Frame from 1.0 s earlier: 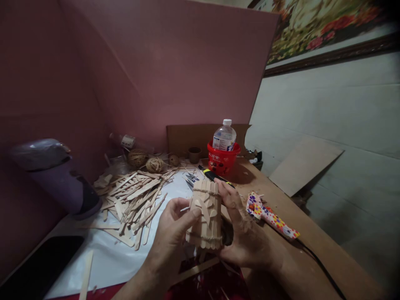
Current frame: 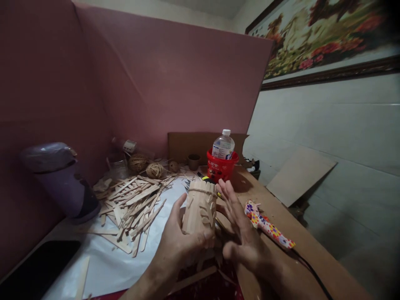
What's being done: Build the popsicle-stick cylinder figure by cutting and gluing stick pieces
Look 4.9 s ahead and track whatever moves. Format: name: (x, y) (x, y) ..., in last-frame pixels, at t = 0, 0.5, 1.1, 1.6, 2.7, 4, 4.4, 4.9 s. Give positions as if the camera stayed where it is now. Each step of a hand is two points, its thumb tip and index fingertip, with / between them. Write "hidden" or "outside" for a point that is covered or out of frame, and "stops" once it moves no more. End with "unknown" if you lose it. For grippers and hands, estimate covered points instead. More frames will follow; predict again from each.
popsicle-stick cylinder figure: (200, 212) (206, 216) (207, 216) (208, 217) (206, 215) (207, 215) (207, 215) (209, 218)
left hand: (215, 228)/(188, 194) (226, 237)/(195, 193) (225, 237)/(195, 193) (227, 239)/(196, 193) (224, 237)/(198, 196) (223, 234)/(197, 196) (222, 230)/(201, 196) (215, 221)/(213, 203)
right hand: (222, 254)/(227, 185) (219, 222)/(222, 183) (217, 222)/(222, 182) (222, 220)/(222, 183) (214, 214)/(221, 183) (218, 215)/(221, 184) (219, 211)/(220, 183) (222, 212)/(221, 186)

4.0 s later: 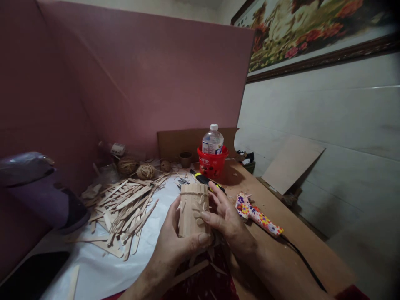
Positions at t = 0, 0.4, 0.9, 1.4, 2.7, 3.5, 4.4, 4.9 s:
popsicle-stick cylinder figure: (194, 212) (195, 213) (196, 215) (197, 215) (182, 206) (172, 200) (161, 194) (166, 198)
left hand: (208, 231)/(186, 194) (206, 227)/(189, 194) (199, 219)/(200, 200) (197, 218)/(199, 198) (183, 215)/(183, 192) (172, 210)/(173, 186) (163, 200)/(161, 191) (169, 204)/(164, 188)
right hand: (204, 211)/(209, 180) (205, 208)/(209, 180) (207, 208)/(209, 182) (206, 208)/(208, 182) (205, 206)/(203, 209) (213, 200)/(204, 204) (205, 208)/(213, 218) (204, 209)/(205, 220)

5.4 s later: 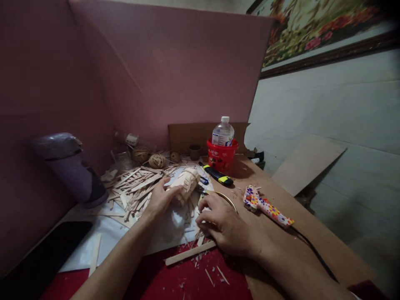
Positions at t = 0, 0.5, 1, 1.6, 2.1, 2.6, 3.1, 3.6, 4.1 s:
flat wooden popsicle stick: (191, 253) (191, 253) (191, 253) (191, 253) (191, 253) (194, 240) (198, 227) (201, 215) (202, 215)
right hand: (203, 222)/(200, 227) (205, 229)/(199, 229) (208, 222)/(203, 224) (213, 197)/(210, 204) (213, 198)/(217, 206) (215, 192)/(216, 201) (214, 194)/(215, 203) (211, 206)/(206, 206) (216, 190)/(211, 194)

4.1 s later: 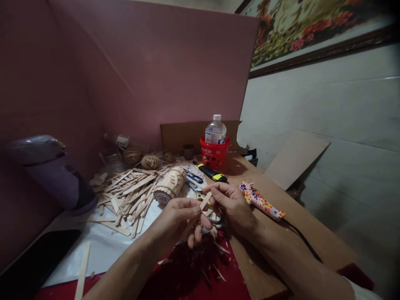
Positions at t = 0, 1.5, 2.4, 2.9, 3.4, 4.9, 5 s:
flat wooden popsicle stick: (197, 214) (199, 215) (204, 208) (204, 204) (203, 208) (207, 199) (210, 200)
left hand: (204, 207)/(205, 215) (206, 206)/(205, 209) (209, 210)/(209, 218) (211, 206)/(208, 213) (212, 206)/(208, 220) (210, 214)/(208, 228) (212, 214)/(211, 227)
right hand: (209, 188)/(205, 192) (208, 187)/(211, 195) (211, 183)/(213, 194) (204, 190)/(209, 200) (207, 200)/(209, 203) (210, 208)/(208, 209) (213, 207)/(209, 208)

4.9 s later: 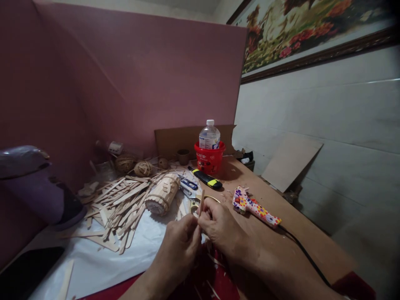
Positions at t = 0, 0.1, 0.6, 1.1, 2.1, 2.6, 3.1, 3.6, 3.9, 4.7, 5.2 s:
flat wooden popsicle stick: (201, 208) (204, 208) (196, 209) (195, 207) (195, 211) (194, 211) (193, 211) (193, 211) (194, 212) (192, 209) (196, 210)
left hand: (203, 224)/(201, 240) (205, 224)/(204, 239) (202, 215)/(199, 229) (201, 214)/(198, 227) (203, 215)/(199, 232) (201, 215)/(200, 230) (200, 212)/(199, 226) (200, 213)/(195, 228) (200, 214)/(195, 231) (197, 212)/(195, 223) (196, 215)/(193, 225)
right hand: (203, 218)/(201, 219) (206, 216)/(202, 218) (200, 207)/(199, 216) (200, 206)/(198, 217) (200, 208)/(200, 218) (198, 208)/(198, 219) (198, 207)/(197, 218) (199, 207)/(200, 219) (200, 210)/(199, 220) (199, 201)/(198, 210) (199, 205)/(198, 204)

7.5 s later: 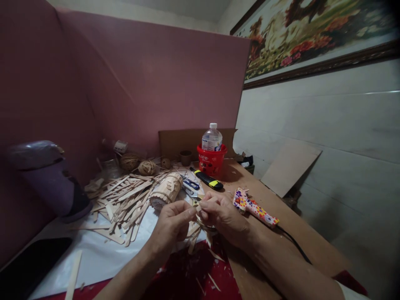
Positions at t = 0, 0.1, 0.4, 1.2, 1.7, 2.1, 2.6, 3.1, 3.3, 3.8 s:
flat wooden popsicle stick: (198, 208) (197, 207) (197, 206) (197, 215) (198, 216) (200, 206) (198, 217) (202, 210) (201, 211) (197, 227)
left hand: (198, 207)/(192, 221) (197, 207)/(192, 220) (196, 207)/(196, 210) (198, 216)/(199, 230) (194, 219)/(190, 240) (187, 208)/(187, 228) (191, 205)/(191, 217) (206, 212)/(199, 226) (202, 211)/(198, 224) (206, 213)/(202, 229)
right hand: (200, 203)/(205, 209) (203, 195)/(202, 206) (206, 193)/(205, 208) (201, 214)/(199, 222) (205, 213)/(203, 227) (217, 190)/(217, 208) (212, 192)/(214, 211) (216, 184)/(215, 195) (206, 191)/(207, 200) (207, 188)/(206, 202)

